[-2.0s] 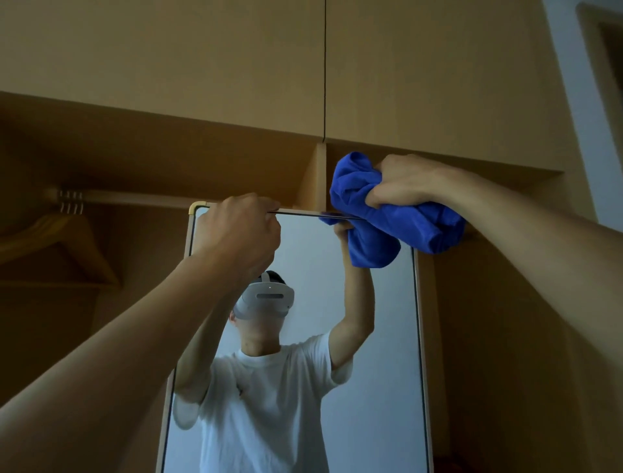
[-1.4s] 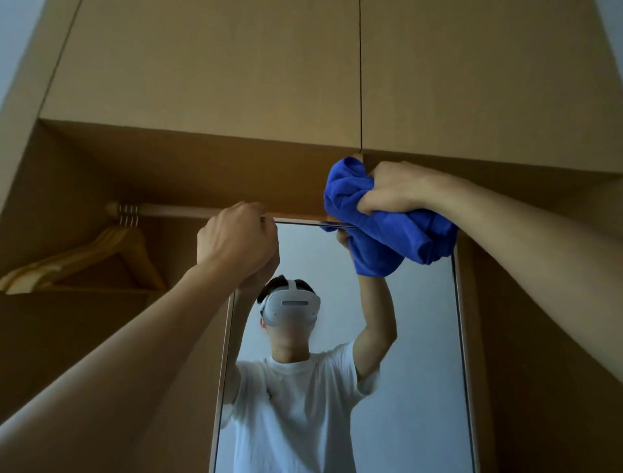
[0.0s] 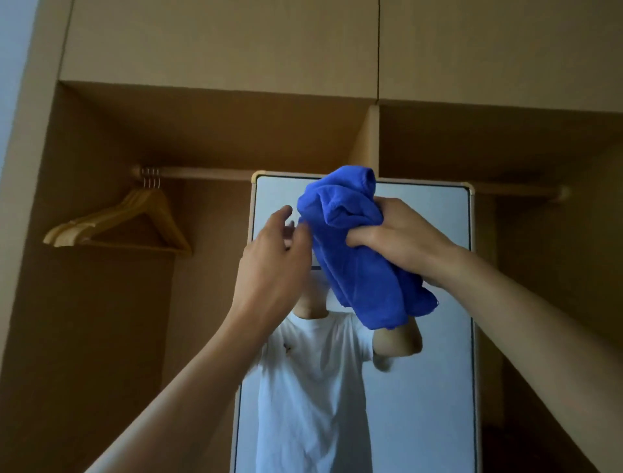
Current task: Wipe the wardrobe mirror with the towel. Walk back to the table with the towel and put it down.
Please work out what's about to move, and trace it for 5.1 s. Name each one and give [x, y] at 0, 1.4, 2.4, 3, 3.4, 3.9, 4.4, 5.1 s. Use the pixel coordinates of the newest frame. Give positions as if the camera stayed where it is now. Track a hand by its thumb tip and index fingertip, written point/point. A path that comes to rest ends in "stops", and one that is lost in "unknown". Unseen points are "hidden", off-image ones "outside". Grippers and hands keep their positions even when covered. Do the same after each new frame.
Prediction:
blue towel: [358, 256] outside outside outside outside outside outside outside
framed wardrobe mirror: [358, 341] [358, 341] [369, 429] outside outside outside outside [346, 442]
left hand: [304, 220]/[291, 200] outside outside outside outside outside outside outside
right hand: [345, 238]/[348, 233] outside outside outside outside outside outside outside

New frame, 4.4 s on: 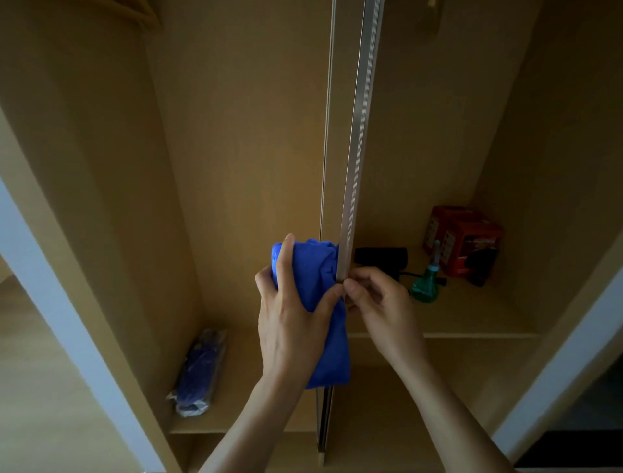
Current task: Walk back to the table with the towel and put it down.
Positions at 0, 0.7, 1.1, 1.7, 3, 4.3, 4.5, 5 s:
blue towel: [316, 302] [315, 262] [315, 251] [313, 238] [330, 325] hidden hidden hidden
framed wardrobe mirror: [341, 190] [334, 176] [333, 169] [331, 162] [325, 193] hidden hidden hidden
left hand: [345, 286]/[288, 235] [331, 242]/[292, 208] [329, 232]/[291, 200] [325, 220]/[291, 193] [321, 280]/[301, 260] unknown
right hand: [348, 282]/[343, 277] [338, 244]/[334, 241] [336, 234]/[334, 236] [333, 221]/[335, 236] [327, 290]/[326, 285] unknown

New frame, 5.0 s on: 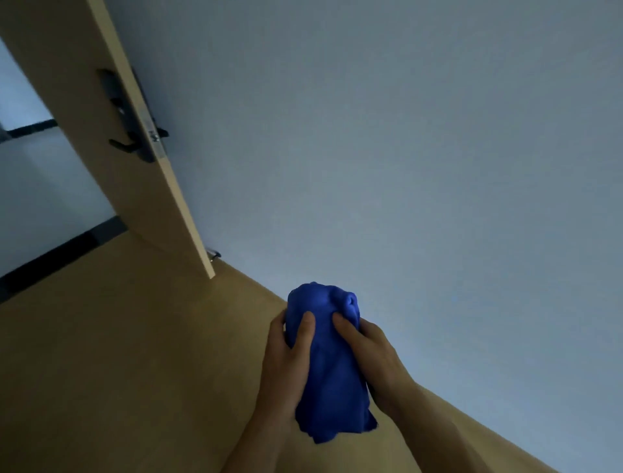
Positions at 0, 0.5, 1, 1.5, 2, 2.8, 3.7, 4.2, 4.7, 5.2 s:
blue towel: [329, 363] [442, 452] outside outside hidden hidden hidden hidden hidden hidden
left hand: [307, 311]/[305, 308] [443, 385]/[435, 373] outside outside unknown
right hand: [335, 315]/[323, 326] [467, 409]/[449, 420] outside outside unknown

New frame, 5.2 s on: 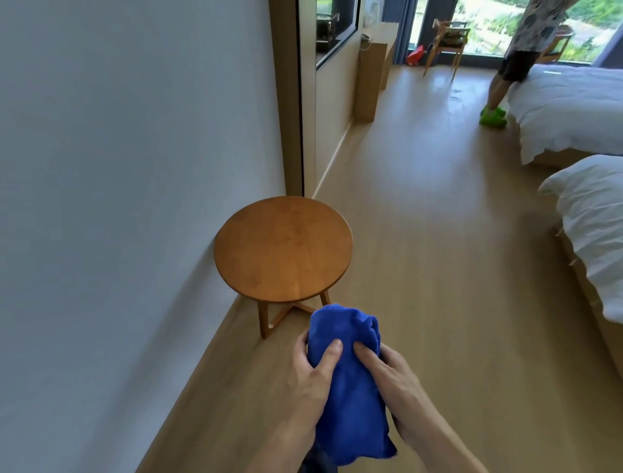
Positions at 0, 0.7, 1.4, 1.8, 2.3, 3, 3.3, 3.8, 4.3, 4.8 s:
blue towel: [349, 383] [333, 228] [332, 198] [307, 211] [303, 208] [289, 235] [289, 232] [293, 236] stops
left hand: [342, 335]/[324, 327] [322, 204]/[316, 206] [315, 182]/[302, 192] [288, 203]/[278, 212] [288, 202]/[281, 213] [283, 230]/[269, 244] [280, 240]/[270, 248] [278, 236]/[271, 239] [278, 232]/[274, 236] [271, 236]/[274, 242]
right hand: [355, 342]/[343, 348] [333, 206]/[327, 214] [319, 190]/[324, 200] [297, 203]/[301, 207] [290, 203]/[289, 206] [283, 231]/[284, 236] [287, 226]/[281, 226] [286, 229]/[275, 221] [286, 228]/[282, 228] [283, 221]/[284, 221]

